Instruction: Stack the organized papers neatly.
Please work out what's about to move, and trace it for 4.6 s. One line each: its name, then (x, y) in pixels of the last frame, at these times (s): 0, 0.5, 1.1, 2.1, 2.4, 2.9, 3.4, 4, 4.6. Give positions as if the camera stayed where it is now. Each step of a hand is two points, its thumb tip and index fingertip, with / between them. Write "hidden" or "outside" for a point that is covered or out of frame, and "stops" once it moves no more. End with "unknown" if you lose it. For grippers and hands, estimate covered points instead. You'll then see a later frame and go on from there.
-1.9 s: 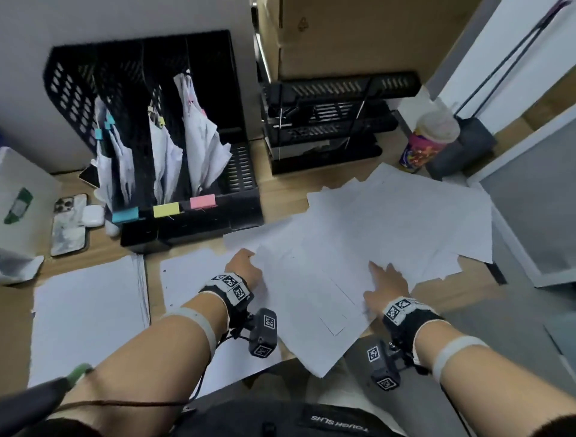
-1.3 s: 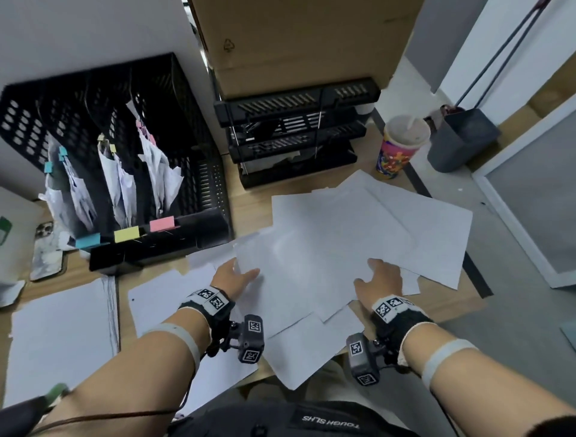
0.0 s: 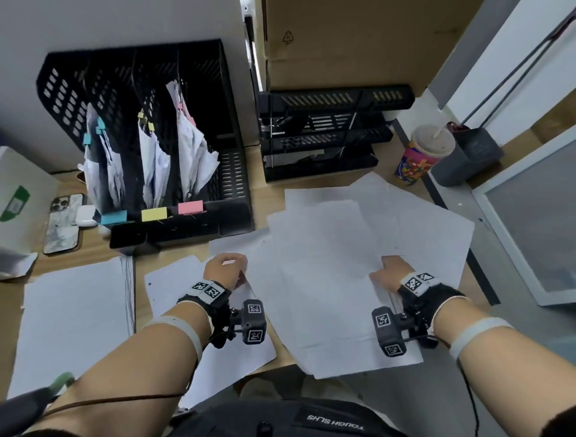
gathered stack of white papers: (326, 284) (282, 301) (205, 329) (228, 202) (281, 243) (366, 208) (351, 227) (355, 216) (393, 229)
overlapping loose white sheets: (241, 248) (241, 248) (241, 248) (241, 248) (241, 248) (241, 248) (241, 248) (241, 248) (317, 250)
left hand: (246, 260)/(247, 261) (242, 295)/(245, 286) (167, 320)/(136, 321) (189, 213)/(180, 194) (254, 234)/(251, 228) (303, 202)/(287, 180) (303, 237)/(301, 230) (313, 218)/(295, 206) (343, 241)/(344, 244)
right hand: (375, 275)/(373, 272) (320, 282)/(323, 275) (236, 303)/(249, 280) (274, 202)/(265, 187) (319, 244)/(314, 236) (378, 241)/(372, 248) (355, 250)/(355, 258) (380, 239)/(376, 234) (428, 207)/(424, 207)

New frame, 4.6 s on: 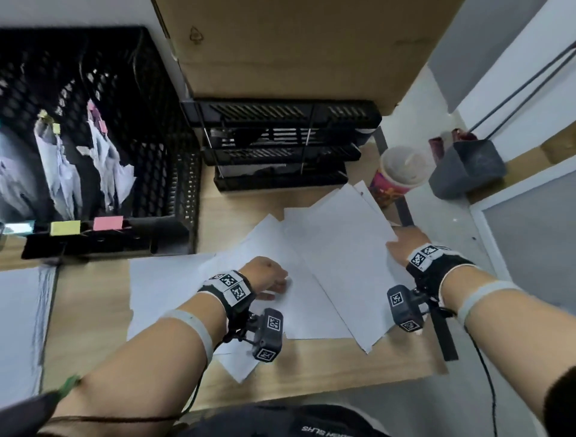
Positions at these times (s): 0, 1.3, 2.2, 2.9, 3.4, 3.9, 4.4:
gathered stack of white papers: (351, 261) (311, 273) (278, 222) (296, 206) (296, 224) (269, 193) (298, 278)
overlapping loose white sheets: (243, 288) (244, 325) (244, 325) (244, 325) (244, 325) (244, 325) (195, 309)
left hand: (285, 274)/(285, 277) (284, 274)/(284, 272) (237, 212)/(230, 200) (247, 193)/(247, 180) (270, 217)/(261, 200) (232, 198)/(231, 192) (211, 287)/(210, 282)
right hand: (391, 242)/(390, 239) (347, 273)/(354, 263) (324, 230)/(327, 207) (352, 220)/(345, 217) (337, 244)/(338, 233) (331, 237)/(342, 243) (344, 249)/(361, 241)

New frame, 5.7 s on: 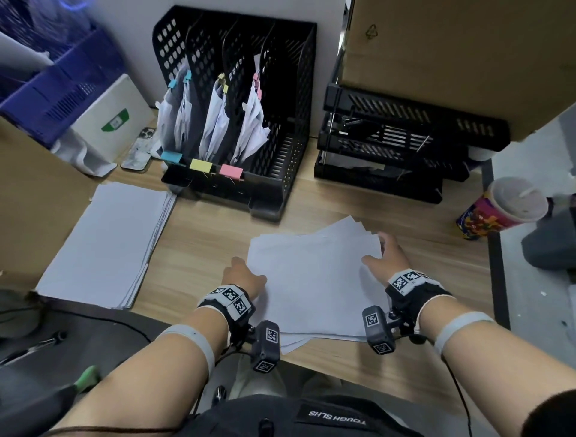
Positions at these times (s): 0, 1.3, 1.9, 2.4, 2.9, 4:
gathered stack of white papers: (317, 284) (341, 285) (384, 196) (396, 207) (391, 214) (118, 235)
left hand: (260, 278)/(244, 266) (315, 266)/(298, 255) (331, 207)/(337, 190) (354, 196)/(353, 166) (359, 202)/(363, 190) (86, 224)/(84, 212)
right hand: (364, 257)/(376, 235) (366, 294)/(407, 292) (418, 237)/(427, 224) (435, 228)/(449, 204) (421, 241)/(421, 235) (145, 244)/(138, 236)

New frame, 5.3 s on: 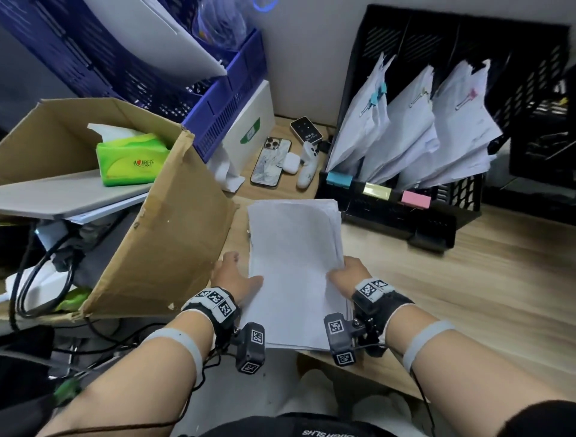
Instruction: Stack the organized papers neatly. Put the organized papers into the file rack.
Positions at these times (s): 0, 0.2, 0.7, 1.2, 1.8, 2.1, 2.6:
gathered stack of white papers: (295, 272) (340, 261) (462, 255) (469, 262) outside outside (532, 112)
paper bundle with pink clips: (457, 131) (457, 131) (457, 131) (457, 131) (466, 126) (469, 128) (455, 124)
left hand: (261, 278)/(238, 256) (311, 262)/(289, 242) (436, 236)/(432, 208) (433, 243)/(436, 235) (502, 152)/(497, 135) (466, 203)/(477, 191) (439, 170)/(434, 137)
right hand: (332, 274)/(325, 270) (375, 275)/(371, 269) (514, 271)/(526, 244) (493, 295)/(509, 277) outside outside (572, 156)/(549, 117)

